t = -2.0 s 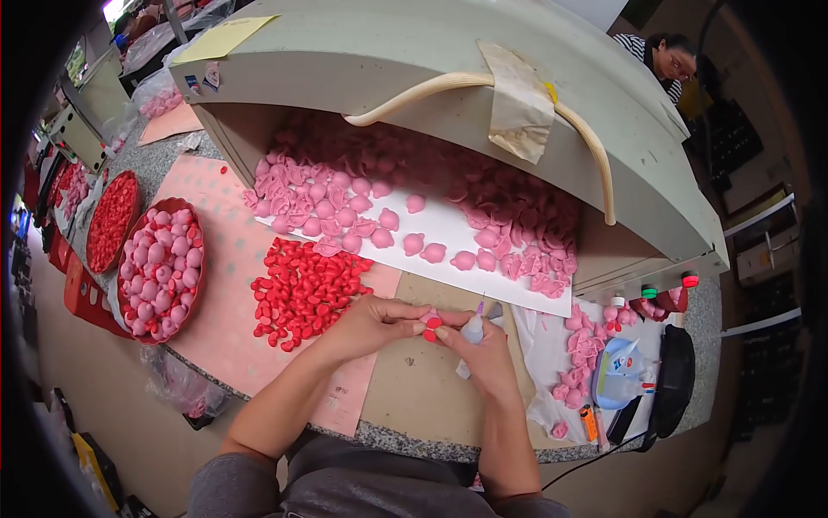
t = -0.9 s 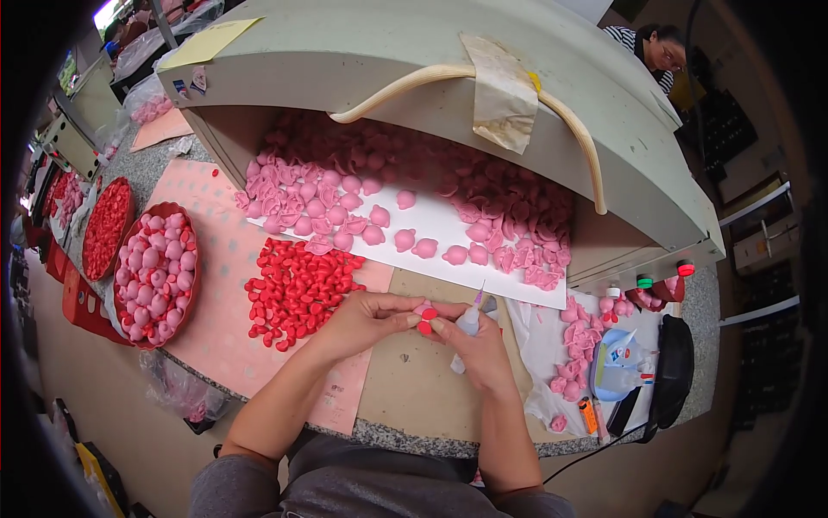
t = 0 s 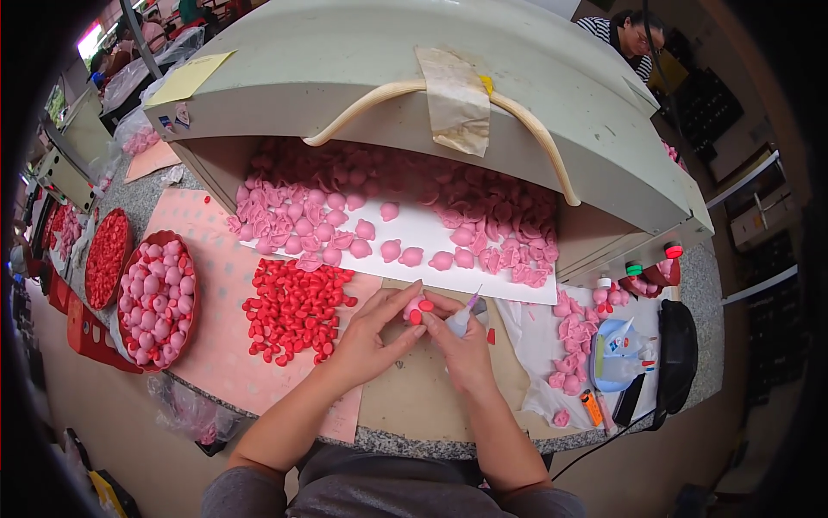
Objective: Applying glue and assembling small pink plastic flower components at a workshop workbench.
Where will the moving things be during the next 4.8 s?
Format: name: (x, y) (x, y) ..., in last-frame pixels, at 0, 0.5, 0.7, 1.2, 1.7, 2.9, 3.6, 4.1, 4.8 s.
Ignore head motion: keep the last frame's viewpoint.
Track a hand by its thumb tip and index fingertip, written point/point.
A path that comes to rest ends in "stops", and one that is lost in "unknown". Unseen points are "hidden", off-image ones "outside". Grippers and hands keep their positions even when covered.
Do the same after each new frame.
pink plastic piece with two red parts: (418, 310) (416, 309) (416, 311) (423, 311) (210, 268) (196, 331) (382, 285) (392, 302) (390, 305)
small glue bottle with purple nozzle: (458, 321) (458, 321) (458, 327) (458, 335) (463, 342) (269, 342) (425, 287) (433, 299) (430, 300)
left hand: (419, 331)/(420, 282) (413, 328)/(418, 285) (411, 326)/(419, 285) (412, 324)/(420, 294) (214, 285)/(197, 249) (212, 355)/(170, 333) (364, 288)/(373, 275) (377, 304)/(384, 292) (375, 309)/(382, 297)
right hand: (427, 318)/(427, 296) (427, 316)/(424, 299) (426, 322)/(431, 296) (430, 323)/(433, 299) (433, 331)/(438, 304) (220, 358)/(213, 308) (394, 287)/(385, 271) (403, 306)/(394, 293) (401, 310)/(393, 295)

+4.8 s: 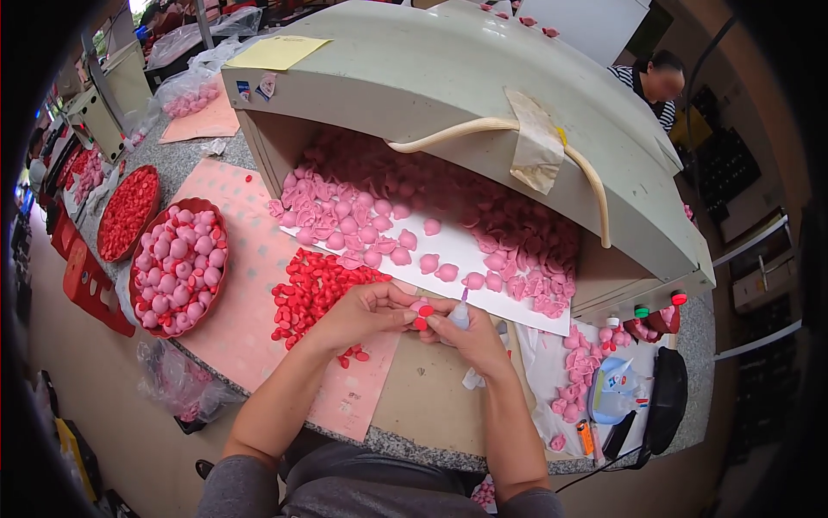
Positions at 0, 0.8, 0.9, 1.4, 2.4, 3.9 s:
pink plastic piece with two red parts: (422, 313) (448, 340) (454, 335) (110, 452) (61, 400) (121, 454)
small glue bottle with purple nozzle: (459, 315) (459, 315) (460, 315) (363, 289) (130, 287) (241, 313)
left hand: (409, 315)/(415, 305) (410, 314)/(414, 307) (410, 313)/(415, 306) (296, 308)/(303, 293) (110, 333)/(115, 315) (198, 355)/(199, 336)
right hand: (432, 319)/(424, 305) (432, 318)/(425, 306) (433, 318)/(425, 305) (327, 303)/(317, 288) (118, 316)/(123, 311) (215, 343)/(208, 329)

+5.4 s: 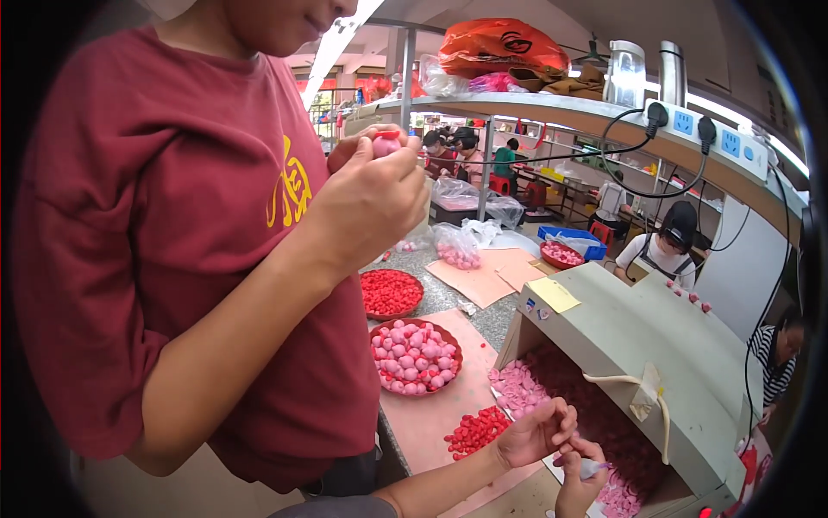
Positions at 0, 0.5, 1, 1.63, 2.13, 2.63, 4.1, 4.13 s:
small glue bottle with purple nozzle: (589, 469) (606, 489) (585, 484) (598, 487) (608, 490) stops
left hand: (546, 402)/(560, 412) (571, 429)/(584, 438) (558, 438)/(573, 444) stops
right hand: (567, 456)/(572, 440) (590, 471)/(593, 464) (569, 471)/(577, 461) unknown

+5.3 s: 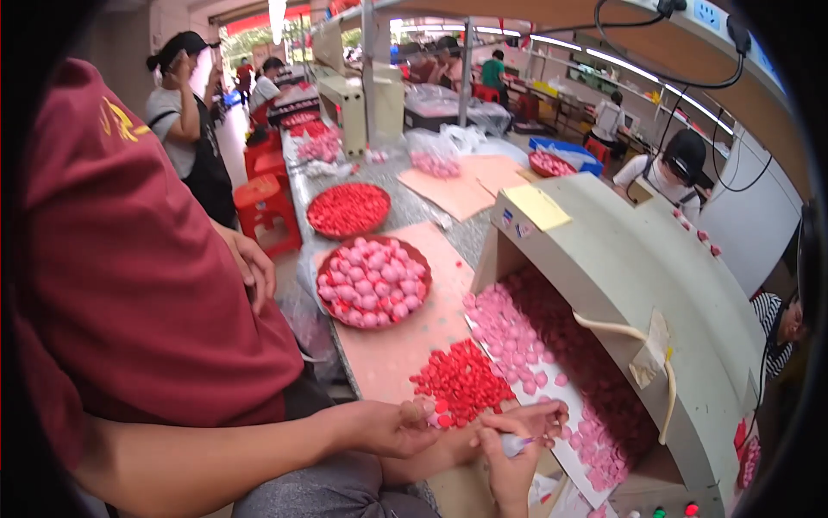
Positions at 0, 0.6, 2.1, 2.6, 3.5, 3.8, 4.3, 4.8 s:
pink plastic piece with two red parts: (435, 413) (411, 407) (537, 393) (537, 392) (533, 391) (548, 387) (555, 387) (498, 346)
small glue bottle with purple nozzle: (512, 444) (435, 417) (560, 417) stops
left hand: (430, 403)/(446, 406) (394, 402)/(399, 405) (497, 375)/(529, 379) (510, 360)/(548, 371) (526, 374)/(548, 384) (537, 377)/(562, 375) (543, 380)/(563, 378) (489, 347)/(492, 335)
right hand: (484, 431)/(488, 417) (403, 423)/(403, 389) (531, 407)/(566, 372) (533, 406)/(566, 371) (535, 404)/(556, 377) (538, 406)/(548, 386) (550, 399)/(562, 385) (541, 405)/(551, 389)

